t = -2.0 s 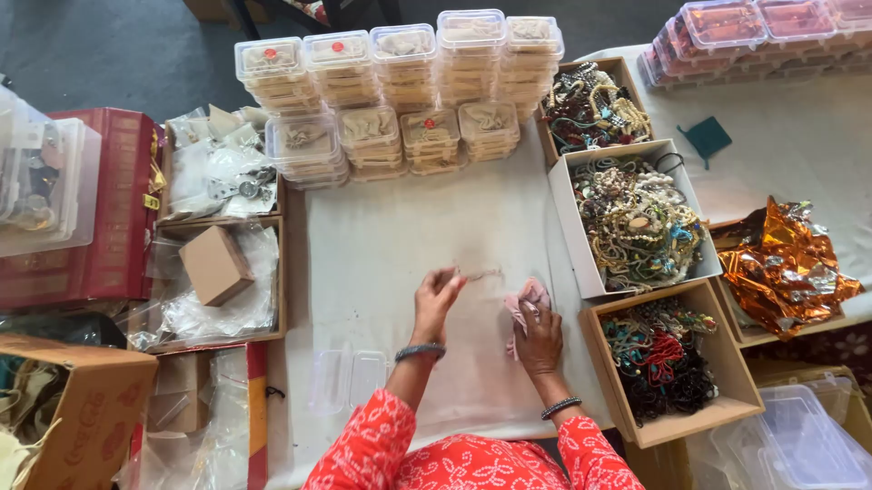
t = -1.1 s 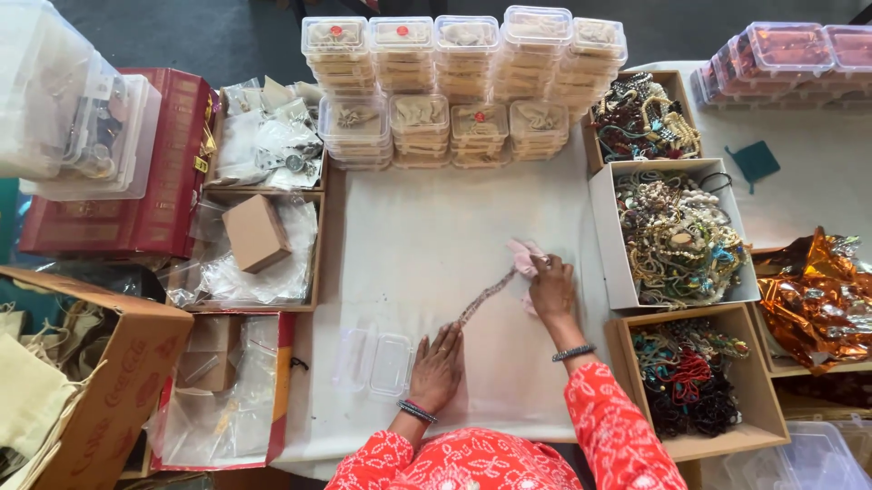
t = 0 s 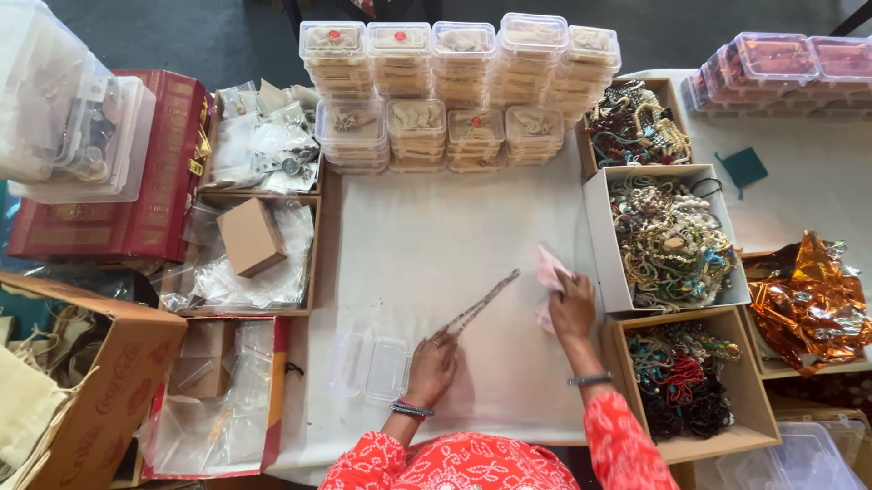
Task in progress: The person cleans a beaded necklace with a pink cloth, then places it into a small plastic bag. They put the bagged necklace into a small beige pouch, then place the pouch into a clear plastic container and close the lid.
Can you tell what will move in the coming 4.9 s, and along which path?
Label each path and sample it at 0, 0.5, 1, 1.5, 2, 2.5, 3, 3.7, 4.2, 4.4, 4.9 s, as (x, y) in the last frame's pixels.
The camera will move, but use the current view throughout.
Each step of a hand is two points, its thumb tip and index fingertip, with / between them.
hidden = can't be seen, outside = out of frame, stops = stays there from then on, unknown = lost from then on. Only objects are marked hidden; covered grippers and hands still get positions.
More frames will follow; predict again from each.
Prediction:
beaded necklace: (484, 301) (497, 290) (509, 274) (482, 277) (475, 305) (487, 298) (491, 298) (501, 286) (519, 264) (485, 285) (493, 282)
pink cloth: (549, 275) (540, 301) (539, 301) (478, 303) (494, 273) (523, 258) (542, 255) (542, 294) (540, 295) (538, 292) (456, 310)
left hand: (452, 361)/(456, 338) (475, 316)/(478, 309) (488, 289)/(488, 279) (456, 365)/(456, 331) (450, 363)/(453, 330) (454, 367)/(456, 330) (446, 369)/(451, 331) (477, 315)/(479, 308) (480, 289)/(477, 275) (456, 344)/(449, 327) (457, 359)/(460, 333)
right hand: (555, 290)/(556, 269) (530, 333)/(540, 308) (532, 333)/(537, 308) (486, 328)/(473, 308) (504, 299)/(492, 279) (531, 278)/(525, 260) (552, 275)/(545, 255) (535, 325)/(544, 300) (533, 326)/(542, 301) (534, 326)/(541, 301) (480, 336)/(470, 314)

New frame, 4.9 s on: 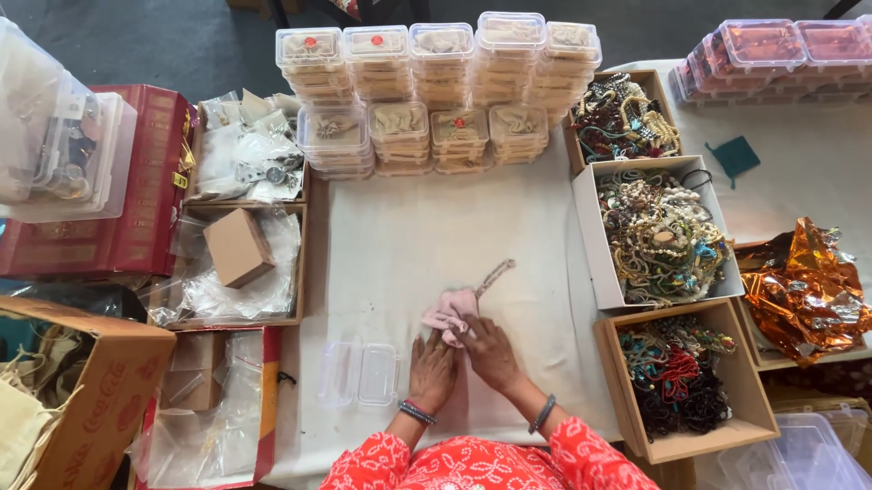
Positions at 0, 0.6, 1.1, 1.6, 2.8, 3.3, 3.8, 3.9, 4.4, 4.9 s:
beaded necklace: (486, 283) (491, 289) (486, 298) (489, 294) (489, 299) (483, 319) (468, 314) (469, 313) (460, 324) (454, 337)
pink cloth: (451, 313) (454, 313) (489, 277) (544, 276) (561, 346) stops
left hand: (453, 362)/(456, 336) (454, 361)/(454, 332) (452, 363)/(453, 330) (453, 363)/(454, 329) (440, 338)/(439, 316) (472, 330)/(471, 328) (420, 301)/(428, 305) (418, 300)/(427, 301) (442, 313)/(449, 322) (452, 325)/(462, 346)
right hand: (475, 338)/(464, 316) (475, 342)/(458, 328) (511, 298)/(504, 280) (549, 299)/(548, 279) (470, 324)/(471, 315) (482, 331)/(483, 320) (510, 331)/(512, 325) (510, 332)/(512, 327) (492, 343)/(492, 325) (454, 337)/(445, 312)

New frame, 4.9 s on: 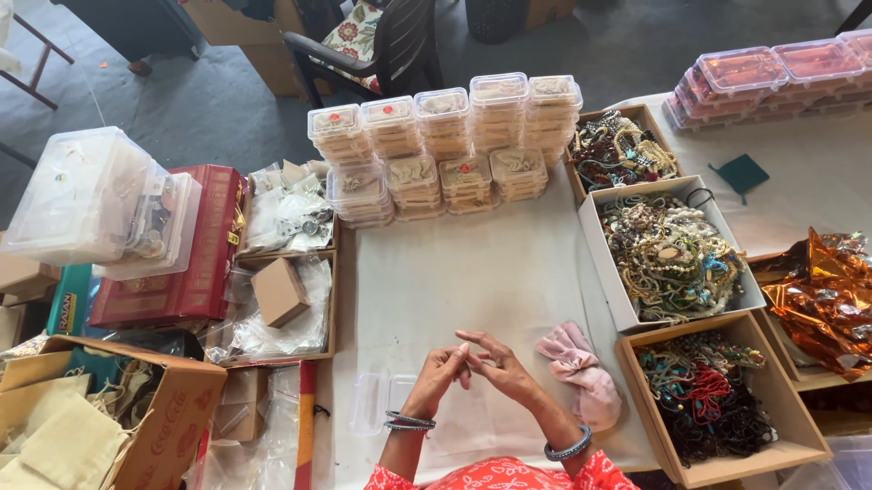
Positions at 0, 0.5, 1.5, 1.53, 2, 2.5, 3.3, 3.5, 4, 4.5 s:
left hand: (464, 345)/(476, 365) (439, 335)/(454, 338) (468, 351)/(474, 352) (466, 351)/(473, 351) (461, 345)/(472, 343) (452, 346)/(460, 341) (465, 350)/(474, 354) (448, 341)/(460, 341) (475, 356)/(483, 347) (454, 342)/(464, 343)
right hand: (467, 357)/(458, 334) (498, 365)/(500, 362) (478, 354)/(478, 347) (480, 353)/(481, 347) (484, 361)/(483, 358) (486, 364)/(490, 361) (482, 354)/(482, 342) (488, 359)/(487, 353) (485, 353)/(485, 347) (486, 364)/(486, 355)

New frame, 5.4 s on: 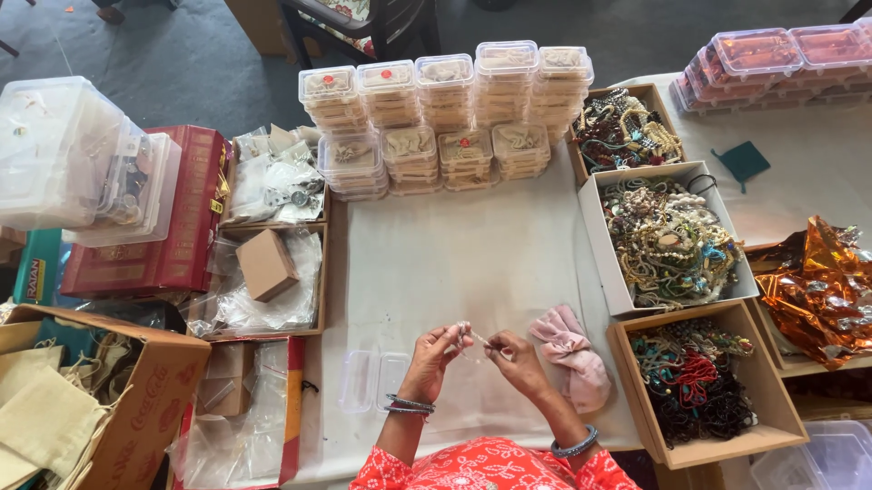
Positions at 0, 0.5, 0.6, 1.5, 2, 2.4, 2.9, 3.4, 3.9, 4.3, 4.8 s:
left hand: (454, 329)/(466, 330) (463, 338)/(471, 327) (472, 344)/(476, 337) (455, 332)/(467, 327) (460, 333)/(468, 330) (451, 331)/(458, 329) (458, 335)/(461, 331) (460, 337)/(461, 334) (461, 337)/(466, 333) (476, 344)/(474, 336) (476, 340)/(476, 336)
right hand: (486, 351)/(488, 346) (484, 349)/(473, 341) (482, 341)/(475, 327) (474, 350)/(474, 348) (484, 347)/(478, 333) (484, 340)/(481, 322) (490, 341)/(485, 323) (485, 347)/(477, 342) (484, 343)/(473, 340) (478, 339)/(475, 321) (481, 340)/(475, 327)

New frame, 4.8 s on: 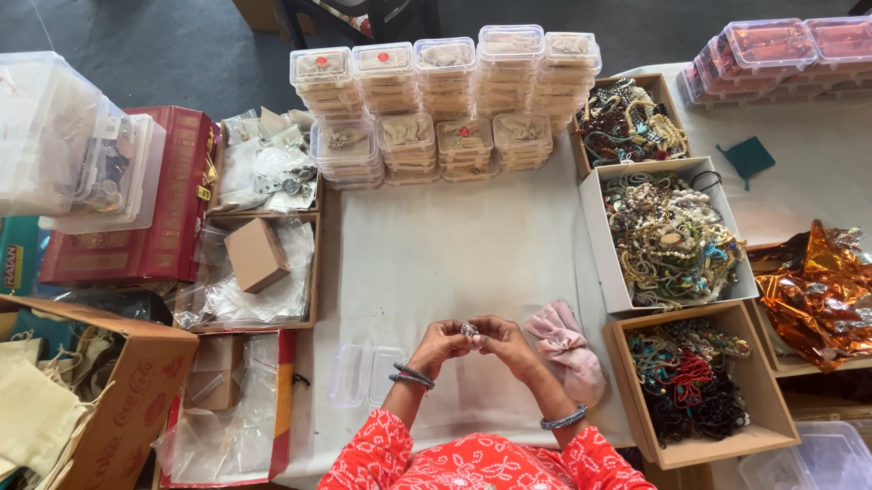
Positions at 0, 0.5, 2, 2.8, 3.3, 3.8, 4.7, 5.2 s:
beaded necklace: (471, 333) (476, 299) (455, 295) stops
clear plastic container with hinged lid: (365, 376) (365, 376) (333, 381) (224, 416) (205, 432) stops
small clear plastic bag: hidden hidden hidden (243, 369) (293, 347) (412, 339) (442, 335) (452, 342)
left hand: (470, 336)/(471, 332) (477, 301)/(476, 299) (344, 391)/(329, 380) (207, 433)/(203, 425) (214, 412)/(205, 399) (431, 346)/(424, 343) (451, 344)/(446, 347) (445, 343)/(443, 349)
right hand: (476, 337)/(470, 323) (478, 300)/(478, 292) (350, 422)/(334, 380) (245, 378)/(263, 364) (320, 349)/(325, 351) (437, 347)/(438, 346) (459, 349)/(455, 347) (468, 339)/(466, 339)

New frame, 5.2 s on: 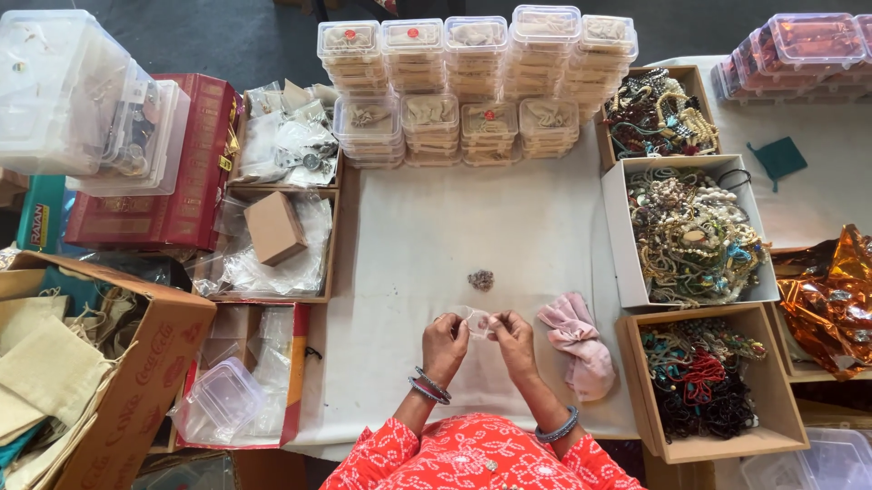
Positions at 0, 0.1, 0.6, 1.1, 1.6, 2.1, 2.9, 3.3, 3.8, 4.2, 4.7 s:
beaded necklace: (481, 279) (481, 279) (481, 279) (481, 279) (474, 277) (491, 292) (493, 312) (489, 322) (479, 329) stops
small clear plastic bag: (474, 321) (476, 320) (483, 332) (462, 327) (445, 324) (453, 323) (475, 320) stops
left hand: (468, 322)/(466, 327) (467, 322)/(461, 327) (490, 353)/(476, 291) (474, 339)/(458, 305) (460, 335)/(439, 302) (467, 337)/(449, 297) (484, 336)/(470, 293) (489, 340)/(479, 303) (495, 341)/(477, 303) (498, 352)/(470, 290) (471, 321)/(479, 322)
right hand: (490, 319)/(488, 319) (490, 315)/(489, 317) (487, 325)/(479, 321) (486, 315)/(480, 308) (483, 288)/(467, 263) (493, 296)/(491, 290) (495, 314)/(493, 305) (486, 328)/(486, 311) (505, 315)/(504, 310) (494, 323)/(493, 319) (484, 329)/(485, 319)

